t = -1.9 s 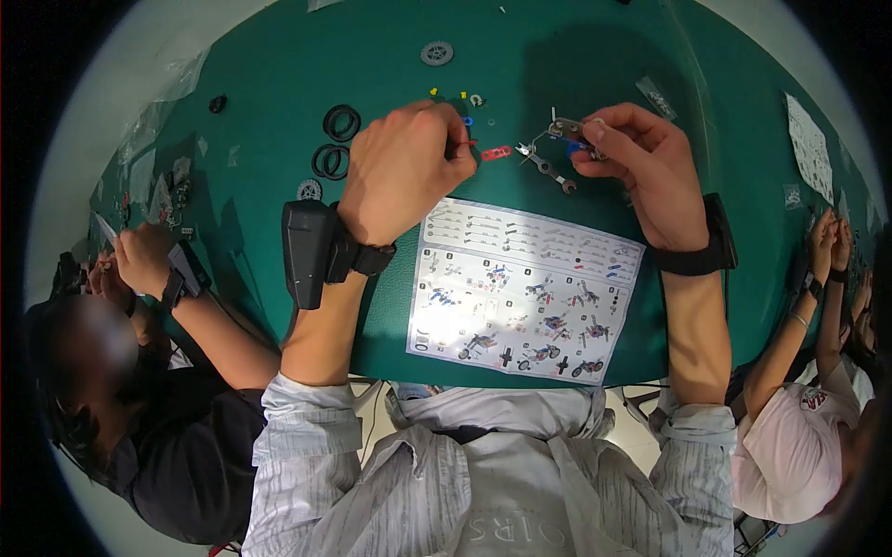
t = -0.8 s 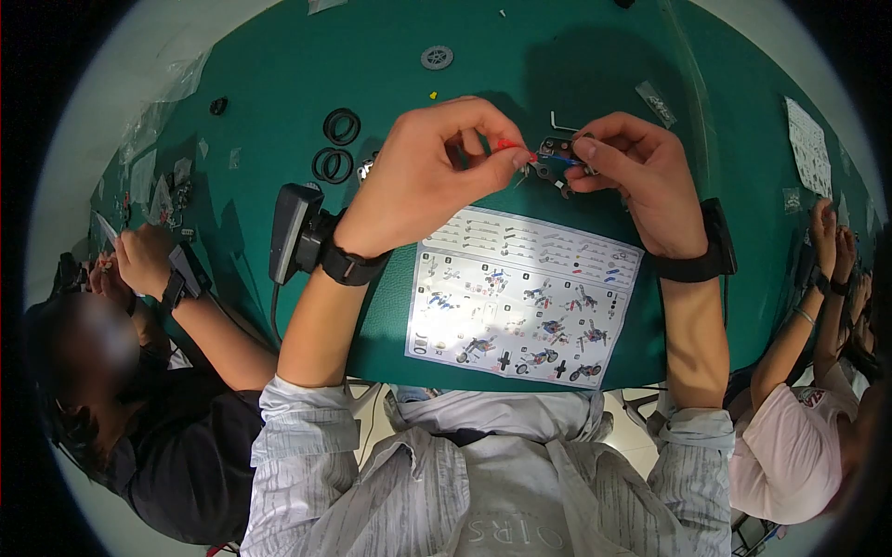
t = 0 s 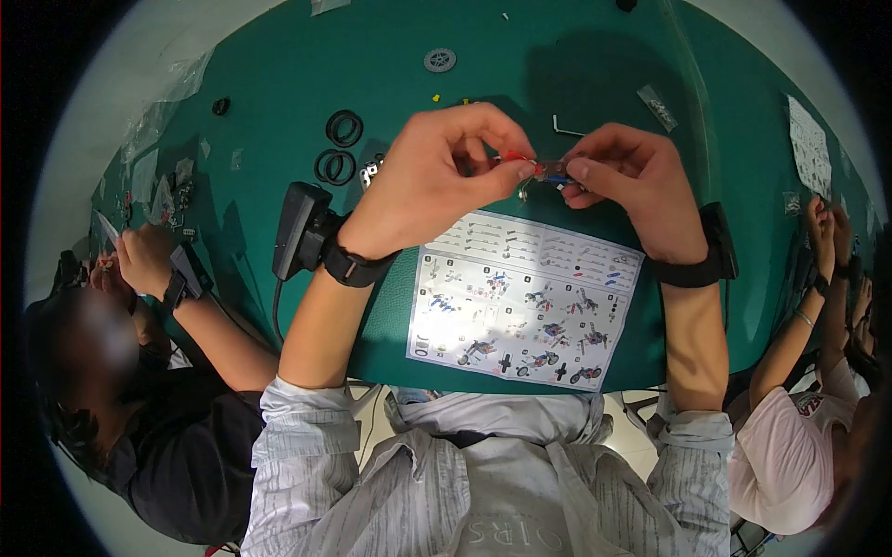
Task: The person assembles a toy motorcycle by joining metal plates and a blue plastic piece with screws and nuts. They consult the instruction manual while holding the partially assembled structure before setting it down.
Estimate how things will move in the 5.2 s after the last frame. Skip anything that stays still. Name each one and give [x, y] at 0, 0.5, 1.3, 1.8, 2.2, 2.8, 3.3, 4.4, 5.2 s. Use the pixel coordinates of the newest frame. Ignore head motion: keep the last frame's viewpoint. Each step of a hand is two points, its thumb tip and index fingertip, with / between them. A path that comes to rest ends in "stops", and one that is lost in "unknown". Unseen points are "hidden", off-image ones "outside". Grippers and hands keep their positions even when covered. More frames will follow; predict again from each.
small red perforated plate: [516, 159] [510, 160] [509, 162] [513, 164] [514, 164] [469, 152] [477, 158] [478, 168] hidden
left hand: [520, 176]/[522, 161] [514, 175]/[524, 170] [514, 179]/[524, 172] [520, 180]/[526, 172] [521, 181]/[528, 173] [476, 161]/[476, 152] [486, 168]/[485, 155] [519, 173]/[526, 146] [522, 175]/[535, 155]

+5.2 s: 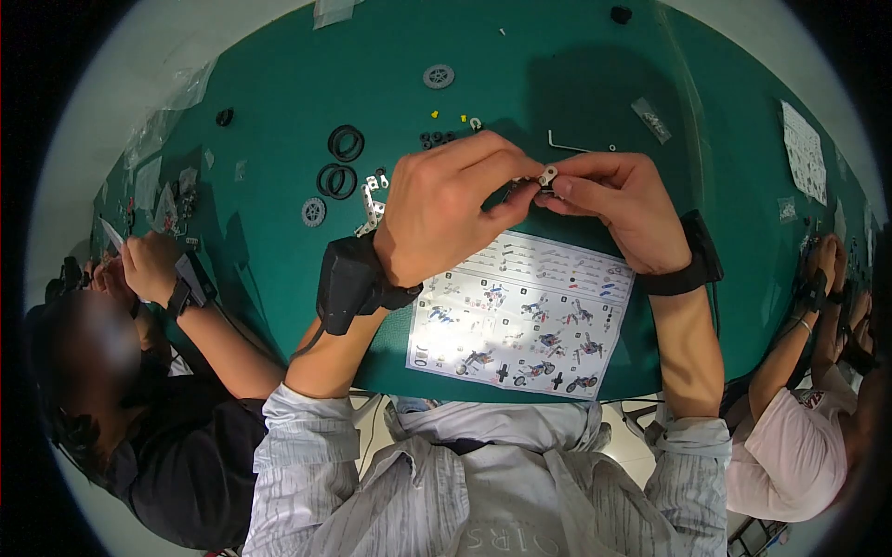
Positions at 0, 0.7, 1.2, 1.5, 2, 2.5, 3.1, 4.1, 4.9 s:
metal toy motorcycle assembly with blue piece: [546, 181] [550, 177] [553, 177] [551, 179] [559, 164] [534, 167] [542, 173] [549, 172] [528, 186]
left hand: [518, 190]/[530, 170] [521, 176]/[533, 154] [527, 176]/[532, 153] [527, 175]/[533, 157] [542, 199]/[551, 143] [544, 187]/[532, 159] [544, 195]/[542, 174] [549, 194]/[550, 162] [533, 193]/[538, 174]
right hand: [562, 182]/[547, 173] [574, 179]/[552, 161] [572, 188]/[557, 157] [570, 193]/[557, 157] [578, 170]/[566, 144] [569, 176]/[556, 157] [566, 175]/[566, 158] [575, 179]/[570, 161] [567, 194]/[566, 180]

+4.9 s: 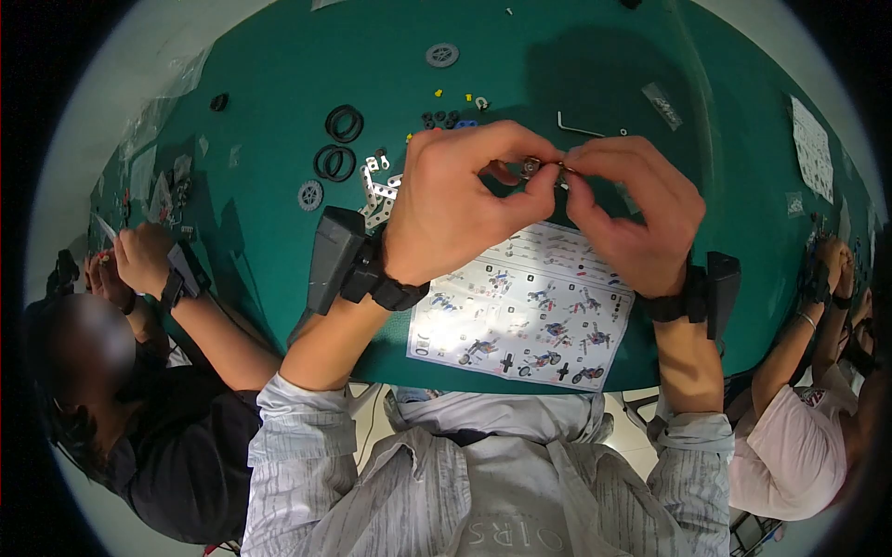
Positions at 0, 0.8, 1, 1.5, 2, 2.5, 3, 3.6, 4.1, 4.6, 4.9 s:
metal toy motorcycle assembly with blue piece: [538, 167] [545, 179] [548, 180] [549, 177] [503, 95] [470, 78] [452, 71] [461, 72] [550, 146] [568, 163] [562, 150]
left hand: [544, 175]/[548, 155] [529, 181]/[534, 167] [530, 182]/[536, 167] [535, 172]/[546, 157] [465, 90]/[475, 83] [435, 78]/[457, 76] [422, 73]/[443, 78] [428, 74]/[452, 74] [525, 139]/[536, 134] [540, 155]/[544, 142] [535, 148]/[539, 135]
right hand: [579, 177]/[580, 161] [565, 179]/[572, 146] [566, 180]/[574, 148] [572, 177]/[581, 156] [608, 136]/[622, 117] [536, 159]/[536, 144] [499, 126]/[507, 119] [528, 124]/[523, 115] [574, 153]/[567, 134] [578, 176]/[573, 144] [579, 165]/[574, 135]

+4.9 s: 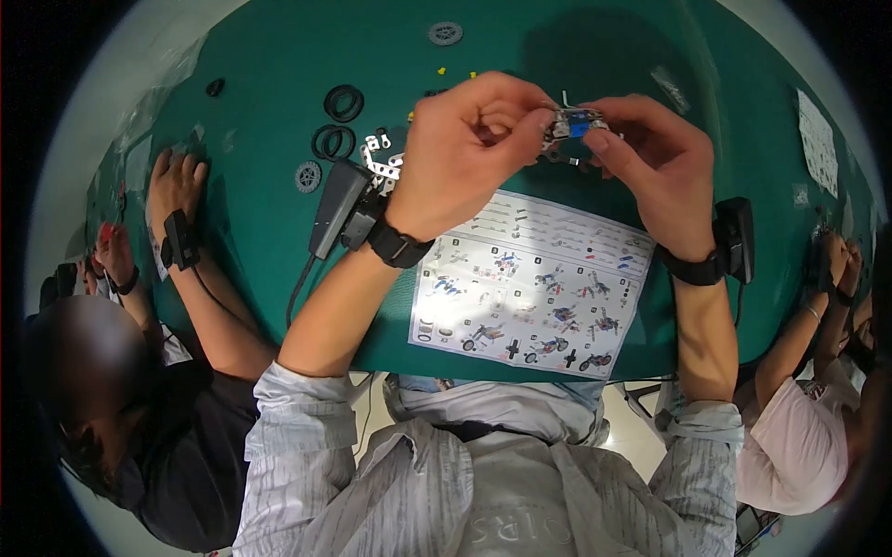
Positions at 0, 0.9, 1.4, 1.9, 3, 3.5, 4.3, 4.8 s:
metal toy motorcycle assembly with blue piece: [573, 125] [570, 126] [567, 115] [541, 96] [542, 102] [545, 105] [533, 94] [528, 88]
left hand: [545, 123]/[549, 110] [536, 120]/[545, 107] [530, 106]/[540, 94] [503, 92]/[518, 81] [509, 98]/[519, 86] [509, 101]/[520, 88] [500, 92]/[510, 79] [497, 87]/[507, 76]
right hand: [591, 140]/[586, 111] [583, 144]/[586, 117] [629, 104]/[612, 93] [687, 80]/[676, 73] [641, 118]/[640, 106] [643, 120]/[643, 109] [619, 146]/[638, 125] [602, 235]/[628, 180]

